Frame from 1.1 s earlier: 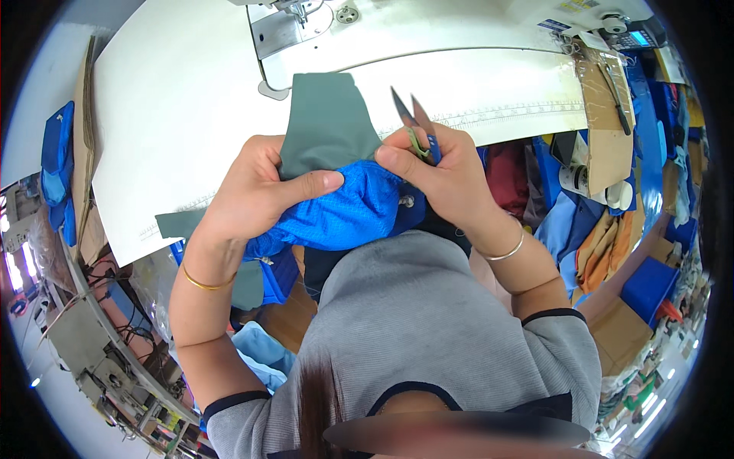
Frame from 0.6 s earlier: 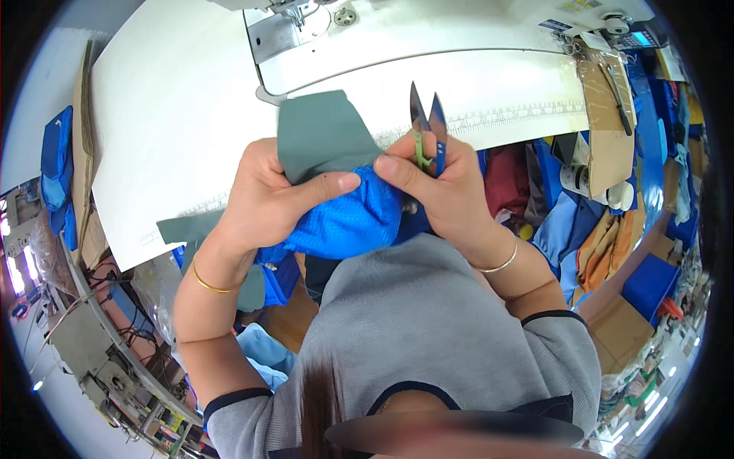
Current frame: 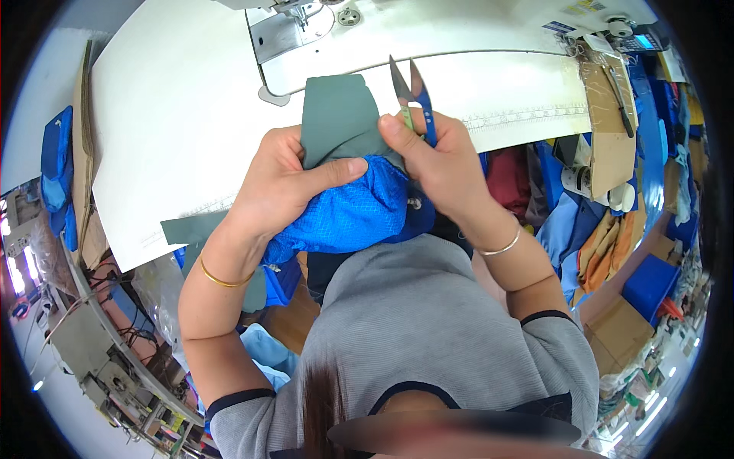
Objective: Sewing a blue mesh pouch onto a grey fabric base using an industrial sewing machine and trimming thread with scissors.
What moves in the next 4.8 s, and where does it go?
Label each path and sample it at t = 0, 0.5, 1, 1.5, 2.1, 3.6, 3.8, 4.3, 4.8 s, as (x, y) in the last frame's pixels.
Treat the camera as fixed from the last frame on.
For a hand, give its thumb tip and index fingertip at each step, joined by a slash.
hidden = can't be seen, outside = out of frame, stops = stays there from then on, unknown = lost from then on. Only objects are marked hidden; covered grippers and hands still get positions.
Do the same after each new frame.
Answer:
grey fabric panel with blue mesh pouch: (342, 189) (347, 179) (369, 164) (370, 161) (333, 184) (376, 262) (377, 263) (360, 264) (360, 264)
blue and green thread snips: (415, 108) (456, 94) (510, 91) (565, 83) (592, 96) stops
left hand: (362, 168)/(366, 150) (279, 119)/(282, 124) (290, 236)/(288, 224) (295, 246)/(292, 229) (276, 241)/(267, 226) (334, 302)/(342, 302) (332, 305)/(339, 300) (374, 308)/(374, 316) (369, 303)/(366, 323)
right hand: (377, 129)/(390, 148) (418, 78)/(430, 87) (473, 66)/(479, 51) (553, 80)/(568, 76) (445, 110)/(457, 93) (465, 291)/(461, 297) (461, 298)/(457, 302) (439, 310)/(427, 317) (435, 305)/(432, 315)

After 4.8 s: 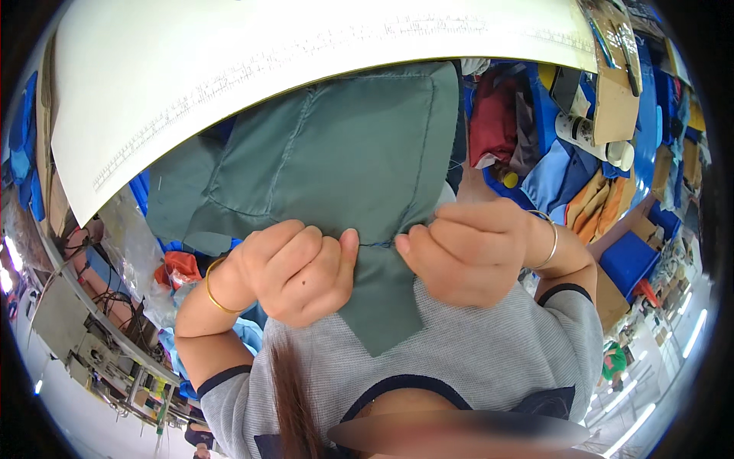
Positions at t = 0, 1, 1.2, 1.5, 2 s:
grey fabric panel with blue mesh pouch: (327, 178) (329, 174) (325, 149) (305, 186) (276, 105)
left hand: (339, 230)/(335, 255) (349, 234)/(343, 247) (350, 233)/(358, 199) (290, 148)/(316, 135) (218, 56)/(216, 68)
right hand: (422, 234)/(418, 246) (418, 238)/(419, 231) (396, 194)/(402, 184) (357, 147)/(368, 158) (358, 30)/(360, 61)

